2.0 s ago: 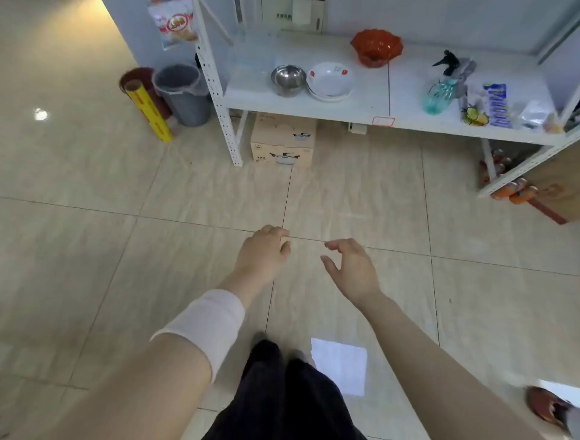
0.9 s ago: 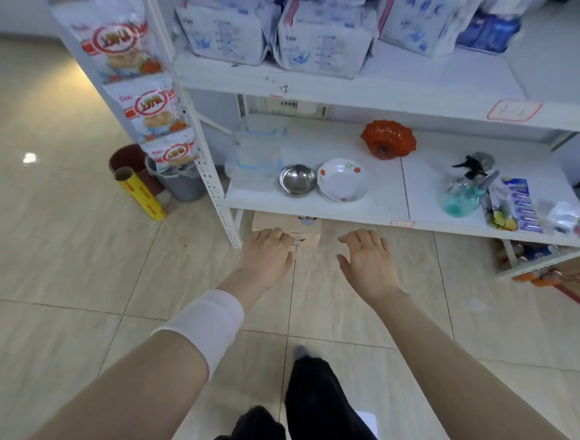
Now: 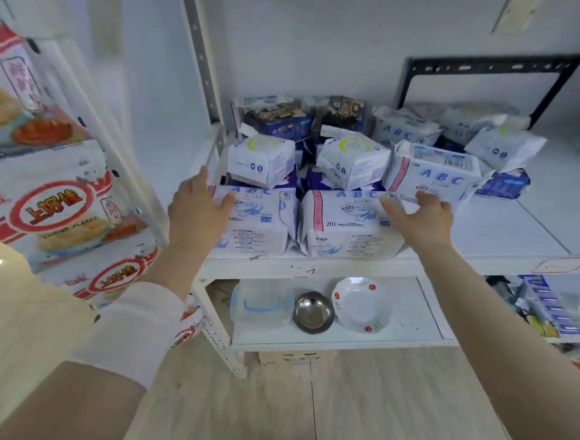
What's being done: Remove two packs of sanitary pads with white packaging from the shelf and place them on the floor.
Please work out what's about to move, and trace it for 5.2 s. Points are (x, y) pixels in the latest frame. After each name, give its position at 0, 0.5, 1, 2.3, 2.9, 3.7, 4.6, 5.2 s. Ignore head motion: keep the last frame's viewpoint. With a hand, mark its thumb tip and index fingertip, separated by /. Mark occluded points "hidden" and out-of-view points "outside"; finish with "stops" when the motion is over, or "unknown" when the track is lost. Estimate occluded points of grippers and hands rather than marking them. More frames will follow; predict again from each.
large white ABC pad pack: (254, 220) (249, 220) (254, 224) (265, 268) (272, 379) (273, 428) (263, 400) (259, 395)
large white ABC pad pack: (350, 223) (352, 223) (359, 226) (408, 314) outside outside (304, 428) (306, 399)
left hand: (230, 191)/(202, 167) (238, 191)/(223, 216) (241, 193)/(221, 209) (245, 250)/(237, 247) (246, 364)/(239, 355) (259, 414)/(250, 407) (255, 397)/(250, 392) (249, 399)/(243, 384)
right hand: (381, 198)/(416, 195) (365, 198)/(372, 216) (375, 202)/(376, 214) (438, 296)/(424, 293) outside outside (309, 422)/(313, 414) (310, 401)/(315, 389)

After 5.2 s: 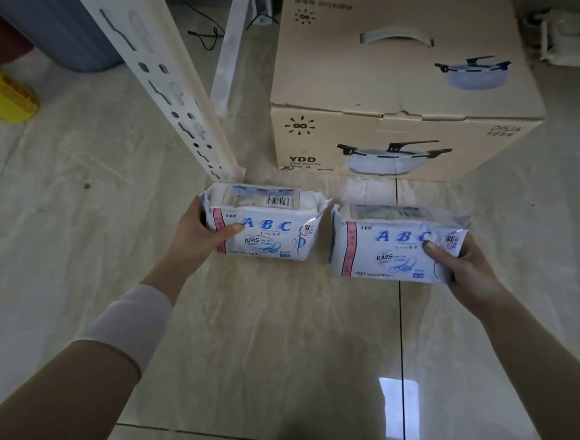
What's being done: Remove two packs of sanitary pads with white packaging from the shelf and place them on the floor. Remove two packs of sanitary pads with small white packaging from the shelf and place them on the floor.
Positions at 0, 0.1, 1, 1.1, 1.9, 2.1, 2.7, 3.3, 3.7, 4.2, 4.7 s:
large white ABC pad pack: (266, 222) (262, 223) (248, 211) (248, 207) (245, 202) stops
large white ABC pad pack: (397, 243) (394, 242) (367, 227) (364, 224) (359, 214) (355, 214) (360, 219) (374, 210) stops
left hand: (240, 226)/(226, 193) (236, 235)/(223, 197) (229, 234)/(204, 199) (225, 229)/(206, 197) (220, 211)/(209, 188) (222, 211)/(212, 187) (215, 200)/(192, 187) unknown
right hand: (424, 247)/(418, 226) (417, 253)/(416, 226) (393, 249)/(416, 210) (389, 244)/(407, 214) (385, 231)/(405, 204) (378, 233)/(399, 206) (386, 238)/(431, 211) unknown

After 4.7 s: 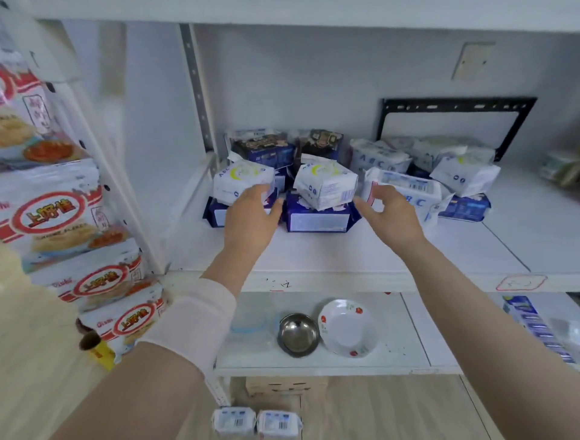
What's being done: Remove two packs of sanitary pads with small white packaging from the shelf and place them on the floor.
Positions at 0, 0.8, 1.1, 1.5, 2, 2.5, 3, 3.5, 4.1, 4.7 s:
small white and yellow pad pack: (243, 181) (246, 184) (250, 183) (259, 181) (301, 193) (390, 260) (417, 369) (371, 419) (334, 425) (319, 421)
small white and yellow pad pack: (325, 183) (325, 182) (327, 181) (336, 178) (384, 222) (505, 335) outside outside outside outside
left hand: (278, 196)/(265, 182) (243, 168)/(212, 192) (255, 163)/(229, 184) (260, 171)/(247, 175) (299, 192)/(290, 186) (389, 261)/(367, 244) (416, 379)/(396, 331) (371, 427)/(354, 391) (333, 433)/(328, 406) (314, 432)/(317, 405)
right hand: (353, 198)/(366, 190) (320, 167)/(329, 182) (323, 168)/(327, 182) (339, 173)/(336, 180) (392, 215)/(376, 216) (518, 337)/(456, 297) outside/(462, 424) outside outside outside

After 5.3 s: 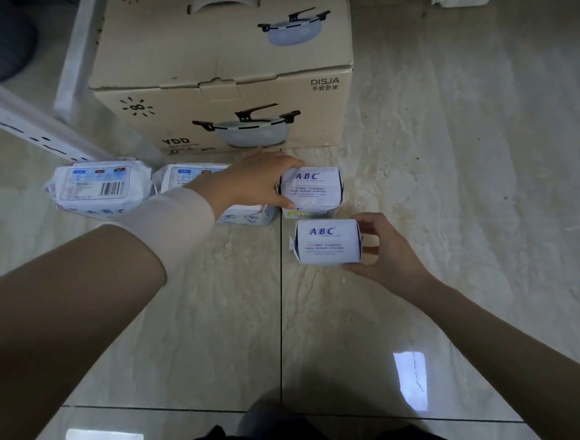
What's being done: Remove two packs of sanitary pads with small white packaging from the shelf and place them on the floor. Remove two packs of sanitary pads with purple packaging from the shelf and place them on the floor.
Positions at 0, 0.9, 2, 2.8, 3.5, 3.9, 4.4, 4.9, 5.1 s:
small white and yellow pad pack: (327, 242) (307, 236) stops
left hand: (296, 206)/(303, 161) (292, 202)/(299, 170) (318, 167)/(315, 117) unknown
right hand: (340, 267)/(350, 222) (319, 258)/(335, 217) (388, 221)/(412, 166) unknown

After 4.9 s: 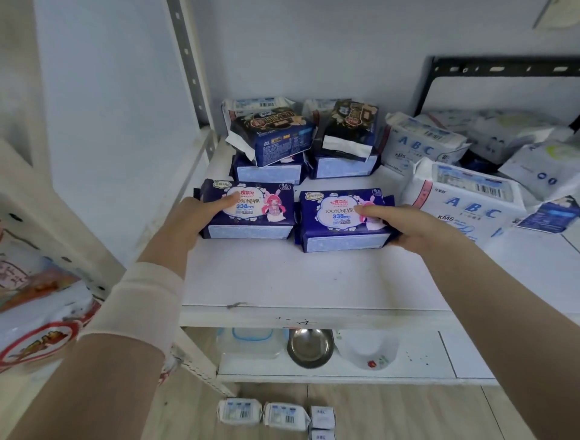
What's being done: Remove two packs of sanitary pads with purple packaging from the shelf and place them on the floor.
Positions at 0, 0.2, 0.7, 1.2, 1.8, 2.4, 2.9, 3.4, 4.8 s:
purple pad pack with cartoon rabbit: (246, 210) (249, 213) (260, 273) outside outside outside outside outside outside
purple pad pack with cartoon rabbit: (345, 220) (352, 218) (400, 231) (488, 315) (499, 410) outside (374, 425) (367, 425) (355, 419)
left hand: (245, 194)/(228, 206) (242, 191)/(226, 203) (244, 267)/(218, 265) outside/(337, 418) outside outside outside outside outside/(355, 439)
right hand: (350, 212)/(358, 214) (359, 213)/(366, 213) (411, 237)/(408, 225) (508, 325)/(492, 300) (533, 439)/(500, 388) outside/(431, 431) (382, 436)/(383, 415) outside/(374, 410) (365, 419)/(359, 411)

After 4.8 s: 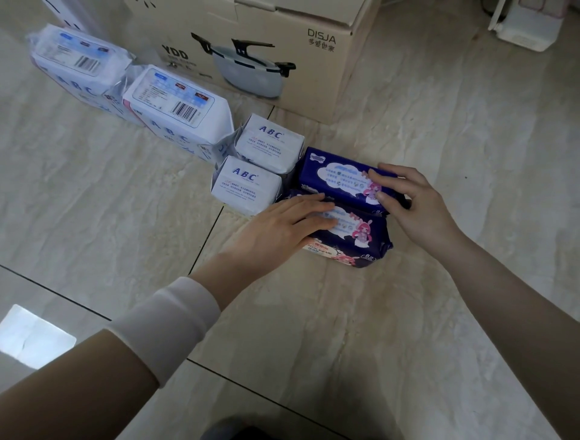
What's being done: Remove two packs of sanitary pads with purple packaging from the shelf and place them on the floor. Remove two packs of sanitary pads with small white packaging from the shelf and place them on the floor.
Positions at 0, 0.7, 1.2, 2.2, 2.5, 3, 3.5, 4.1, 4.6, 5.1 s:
purple pad pack with cartoon rabbit: (337, 231) (335, 231) (381, 225) (381, 225) (381, 225) hidden hidden hidden hidden hidden
purple pad pack with cartoon rabbit: (349, 181) (349, 182) (359, 173) (359, 173) (359, 173) (359, 173) hidden hidden hidden hidden
left hand: (315, 234)/(328, 218) (317, 240)/(328, 219) (387, 69)/outside unknown
right hand: (376, 190)/(370, 167) (377, 196)/(368, 173) outside unknown

